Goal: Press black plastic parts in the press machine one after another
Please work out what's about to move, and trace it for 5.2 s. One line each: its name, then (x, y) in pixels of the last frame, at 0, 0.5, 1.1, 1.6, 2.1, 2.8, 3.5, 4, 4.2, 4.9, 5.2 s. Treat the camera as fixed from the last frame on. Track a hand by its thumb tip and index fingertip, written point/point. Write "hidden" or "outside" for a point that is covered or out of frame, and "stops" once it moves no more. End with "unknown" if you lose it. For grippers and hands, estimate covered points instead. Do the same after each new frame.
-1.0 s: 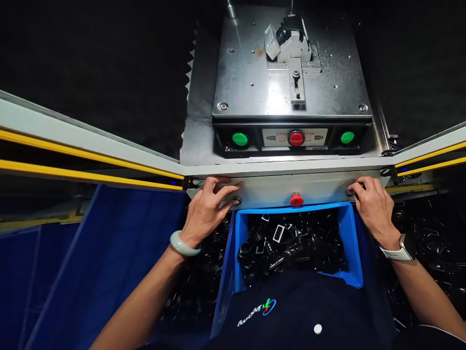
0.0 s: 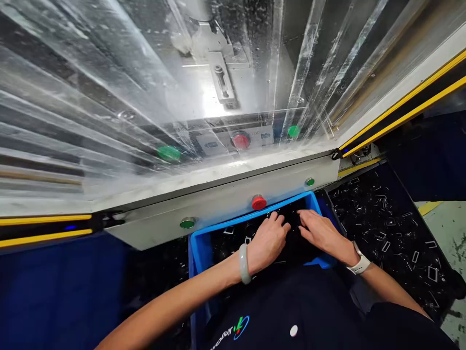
black plastic part with metal loop: (185, 11) (185, 11) (185, 11) (222, 0) (314, 182) hidden hidden (349, 200) hidden hidden hidden
black plastic part with metal loop: hidden (272, 217) (205, 154) (165, 2) (182, 12) stops
black plastic part with metal loop: hidden hidden hidden hidden hidden hidden hidden hidden hidden (248, 227) (253, 215)
left hand: (281, 235)/(286, 233) (261, 216)/(266, 213) (206, 155)/(205, 150) outside (160, 154)/(167, 147) (186, 221)/(193, 206) (269, 241)/(270, 241) (254, 245)/(262, 245) (249, 247)/(265, 233) (233, 223)/(243, 221) (238, 220)/(246, 211)
right hand: (300, 226)/(300, 228) (292, 216)/(295, 206) (239, 117)/(234, 114) (198, 10)/(227, 8) (314, 161)/(319, 172) (311, 178)/(306, 179) (277, 233)/(271, 227) (338, 208)/(344, 192) (343, 211)/(344, 199) (289, 218)/(290, 220) (270, 218)/(271, 213)

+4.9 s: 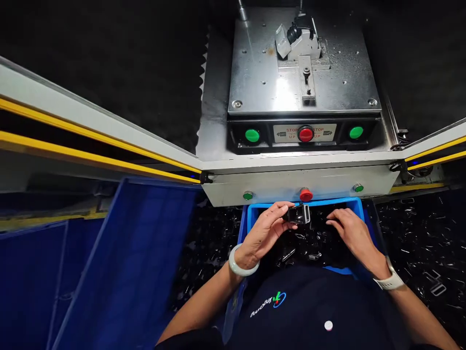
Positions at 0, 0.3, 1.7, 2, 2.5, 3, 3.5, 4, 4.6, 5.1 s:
black plastic part with metal loop: (296, 32) (296, 32) (369, 91) (377, 186) (369, 193) hidden hidden hidden hidden hidden
black plastic part with metal loop: (298, 214) (305, 204) hidden (295, 31) (295, 31) (295, 31) (295, 31) (295, 31) (295, 31) (301, 14)
black plastic part with metal loop: hidden hidden hidden hidden hidden hidden (303, 221) (299, 213) (303, 197) (277, 48)
left hand: (290, 205)/(295, 207) (297, 203)/(301, 199) unknown
right hand: (329, 219)/(329, 221) (323, 211)/(323, 207) (389, 38)/(360, 85) (367, 179)/(363, 175) (363, 188)/(358, 186) (350, 223)/(350, 216) (319, 224)/(324, 221) (334, 216)/(328, 213) (311, 197)/(315, 190) (288, 19)/outside

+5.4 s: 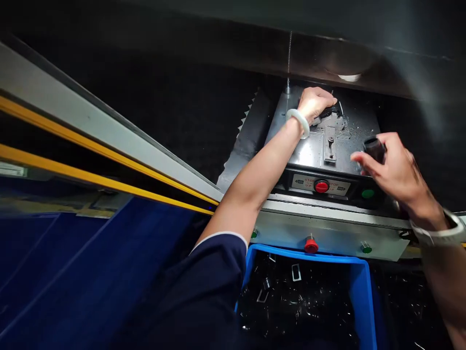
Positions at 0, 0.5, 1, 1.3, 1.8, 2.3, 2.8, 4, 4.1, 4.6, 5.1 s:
black plastic part with metal loop: (374, 150) (383, 264) (419, 279) hidden hidden hidden hidden hidden hidden hidden hidden
black plastic part with metal loop: (318, 123) (330, 119) (330, 119) (330, 119) (330, 119) (330, 119) (330, 119) (397, 234) (392, 249) (372, 257) hidden
black plastic part with metal loop: hidden hidden hidden hidden hidden (302, 264) (311, 268) (325, 123) (325, 114) (325, 114) hidden
right hand: (356, 152)/(369, 143) (373, 253)/(369, 247) (401, 267)/(403, 258) (372, 284)/(372, 277) (333, 281)/(334, 284) (344, 279)/(343, 272) (321, 272)/(321, 267) (375, 224)/(382, 222) (374, 240)/(379, 239) (376, 255)/(365, 249) (414, 291)/(423, 280)

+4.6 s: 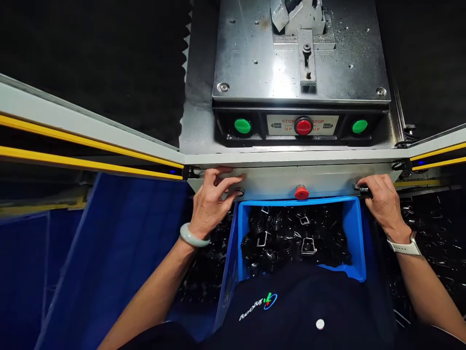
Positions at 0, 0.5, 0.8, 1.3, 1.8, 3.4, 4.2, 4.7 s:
black plastic part with metal loop: (293, 4) hidden hidden hidden hidden (401, 151) (377, 197) hidden
black plastic part with metal loop: hidden hidden hidden (307, 224) (313, 213) hidden hidden hidden
left hand: (239, 188)/(242, 177) (323, 227)/(323, 224) (318, 225)/(318, 226) (295, 217)/(300, 209) (302, 216)/(304, 206) unknown
right hand: (368, 190)/(357, 186) (400, 213)/(411, 203) (335, 214)/(327, 212) (338, 216)/(332, 210) (329, 215)/(329, 214) (385, 150)/(394, 138) (370, 190)/(369, 188) (367, 217)/(364, 211)

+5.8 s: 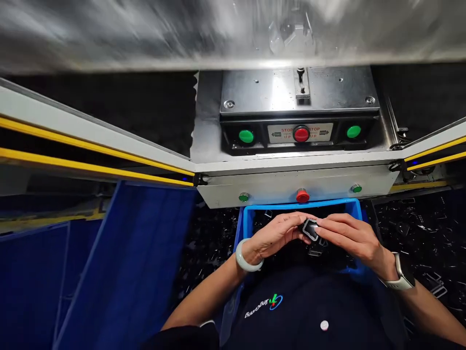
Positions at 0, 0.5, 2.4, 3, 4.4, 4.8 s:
black plastic part with metal loop: hidden (280, 1) hidden (373, 187) hidden hidden
black plastic part with metal loop: (309, 229) (295, 198) outside outside hidden hidden
left hand: (311, 217)/(318, 222) (295, 190)/(296, 192) (263, 69)/(263, 63) (258, 117)/(266, 114) unknown
right hand: (333, 237)/(317, 230) (325, 176)/(305, 172) (367, 192)/(369, 185) (354, 182)/(354, 179) (310, 3)/(313, 13) unknown

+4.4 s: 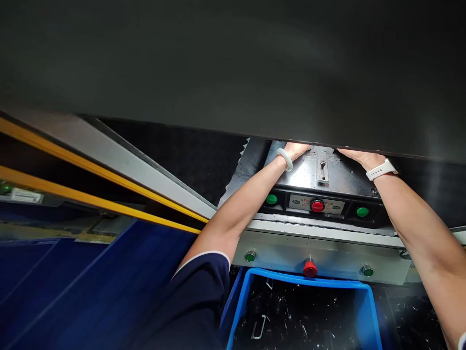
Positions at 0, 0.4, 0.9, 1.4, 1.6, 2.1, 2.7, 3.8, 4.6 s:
black plastic part with metal loop: hidden hidden (394, 221) outside outside (367, 345) hidden (334, 324) hidden
black plastic part with metal loop: hidden hidden hidden (335, 258) (334, 290) (330, 284) (334, 309) (315, 290) (307, 290)

